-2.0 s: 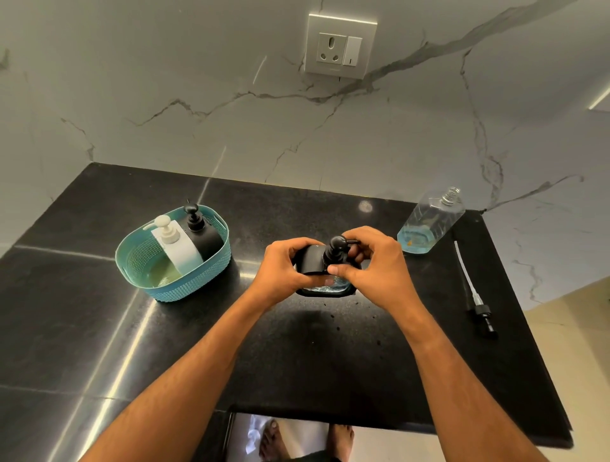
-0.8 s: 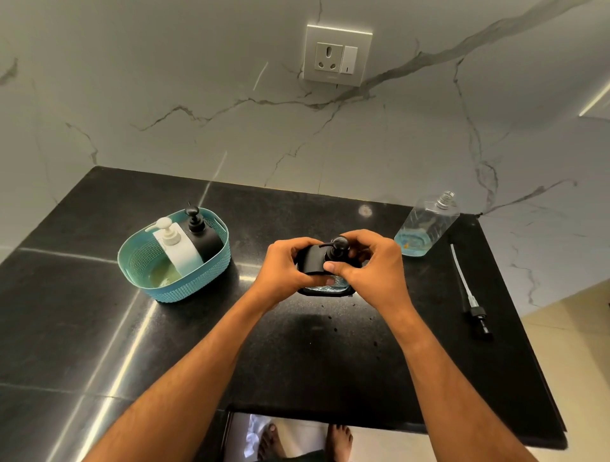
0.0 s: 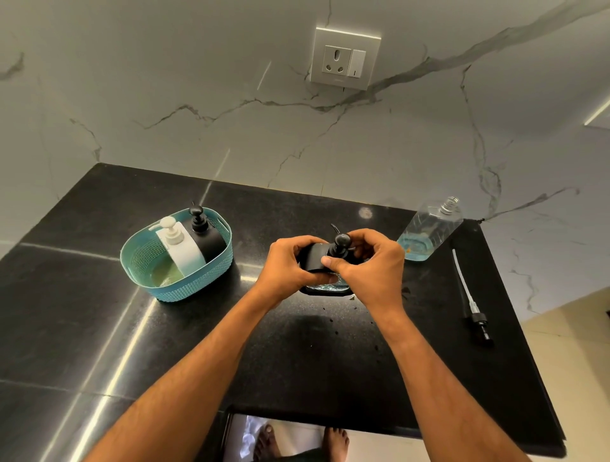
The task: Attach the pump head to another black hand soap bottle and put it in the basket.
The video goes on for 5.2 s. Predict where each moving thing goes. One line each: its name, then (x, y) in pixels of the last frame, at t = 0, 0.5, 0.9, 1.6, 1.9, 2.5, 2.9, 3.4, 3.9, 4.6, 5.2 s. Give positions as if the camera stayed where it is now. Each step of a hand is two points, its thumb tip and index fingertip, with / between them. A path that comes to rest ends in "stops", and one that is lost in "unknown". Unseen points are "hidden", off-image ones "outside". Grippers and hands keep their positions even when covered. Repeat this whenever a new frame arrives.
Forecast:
black soap bottle: (323, 267) (312, 263) (262, 254) (131, 248) (139, 252) (153, 259) (155, 263) (155, 268) (164, 268) (211, 222) (246, 193)
black pump head: (340, 245) (319, 241) (269, 227) (127, 215) (132, 224) (146, 236) (146, 242) (146, 243) (154, 244) (208, 196) (247, 168)
teal plastic basket: (177, 259) (177, 259) (177, 259) (177, 259) (177, 259) (177, 259) (177, 259) (173, 258) (181, 257) (234, 218) (268, 195)
left hand: (334, 277)/(328, 249) (314, 274)/(312, 241) (260, 263)/(254, 221) (126, 254)/(95, 220) (128, 261)/(108, 224) (142, 287)/(139, 236) (150, 283)/(146, 238) (141, 280)/(120, 247) (135, 273)/(141, 261) (186, 215)/(200, 217) (228, 184)/(239, 188)
right hand: (323, 259)/(342, 243) (324, 275)/(332, 237) (280, 269)/(284, 238) (125, 263)/(142, 235) (121, 267)/(144, 241) (137, 276)/(165, 258) (153, 277)/(169, 267) (190, 246)/(190, 236) (223, 226)/(219, 222) (279, 209)/(269, 209) (307, 198)/(299, 194)

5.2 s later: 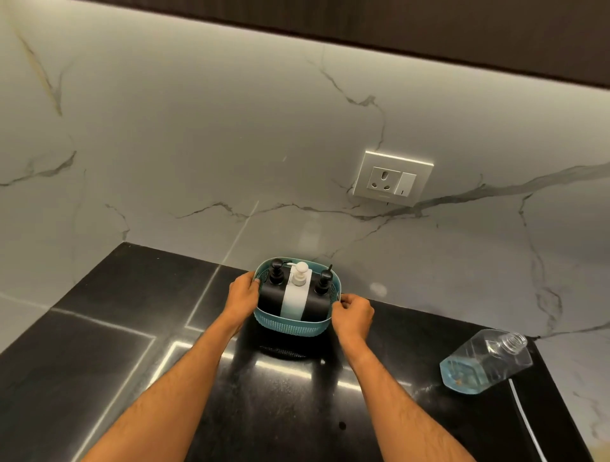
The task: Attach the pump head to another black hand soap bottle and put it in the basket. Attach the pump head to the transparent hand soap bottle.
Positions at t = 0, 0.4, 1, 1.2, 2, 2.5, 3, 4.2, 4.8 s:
transparent soap bottle: (484, 362) (484, 362) (484, 362) (484, 362) (484, 362) (484, 362) (480, 359) (459, 364) (421, 356)
black pump head with white tube: (534, 438) (534, 438) (534, 438) (534, 438) (534, 438) (534, 438) outside (585, 391) outside
left hand: (254, 282)/(265, 288) (258, 282)/(267, 281) (259, 283)/(270, 281) (258, 285)/(269, 280) (347, 344)/(333, 328) (488, 362)/(447, 329) (508, 372)/(472, 329) (488, 378)/(466, 338) (445, 369)/(423, 331)
right hand: (340, 308)/(331, 302) (339, 307)/(330, 303) (340, 305)/(330, 304) (337, 306)/(328, 305) (432, 359)/(431, 349) (548, 455)/(557, 439) outside/(558, 458) (596, 403)/outside outside

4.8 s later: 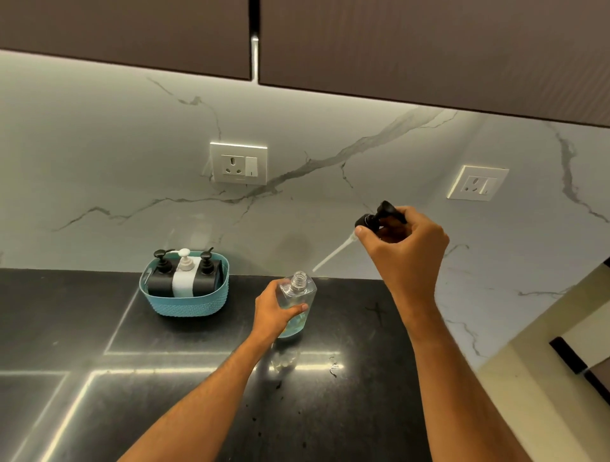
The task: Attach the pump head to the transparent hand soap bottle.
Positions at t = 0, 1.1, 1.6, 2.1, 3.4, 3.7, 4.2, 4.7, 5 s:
transparent soap bottle: (295, 307) (298, 307) (300, 307) (304, 306) (316, 301) (317, 302) (321, 303) (326, 303) (331, 300)
black pump head with white tube: (370, 222) (309, 267) (313, 267) (315, 262) (325, 258) (326, 260) (332, 258) (337, 259) (344, 255)
left hand: (306, 309)/(290, 284) (311, 307)/(296, 282) (314, 306)/(300, 282) (317, 305)/(303, 276) (329, 300)/(313, 273) (331, 301)/(316, 275) (335, 302)/(320, 274) (340, 301)/(326, 275) (346, 299)/(331, 272)
right hand: (360, 219)/(379, 213) (297, 272)/(307, 264) (294, 282)/(307, 267) (292, 271)/(319, 265) (313, 275)/(334, 261) (315, 275)/(331, 259) (315, 275)/(339, 261) (319, 275)/(339, 256) (333, 269)/(346, 251)

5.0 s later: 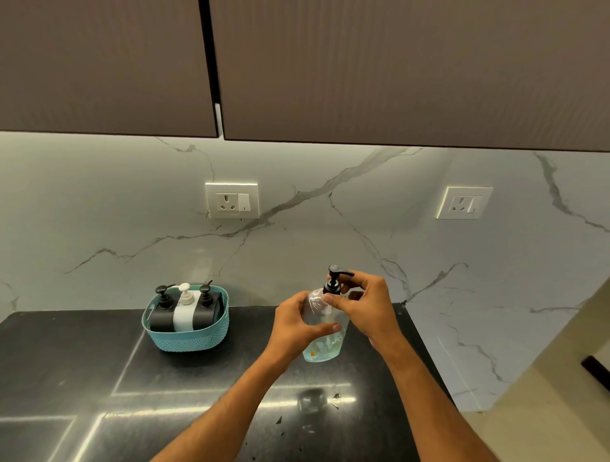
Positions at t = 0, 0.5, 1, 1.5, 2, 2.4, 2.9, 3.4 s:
transparent soap bottle: (324, 327) (343, 315) (356, 297) stops
black pump head with white tube: (333, 281) (351, 272) (364, 262) (367, 260) (365, 264) stops
left hand: (338, 325)/(323, 299) (354, 315)/(341, 291) (368, 296)/(354, 277) stops
right hand: (321, 296)/(331, 277) (341, 287)/(348, 270) (349, 273)/(365, 259) (359, 271)/(366, 255) (357, 273)/(364, 261) stops

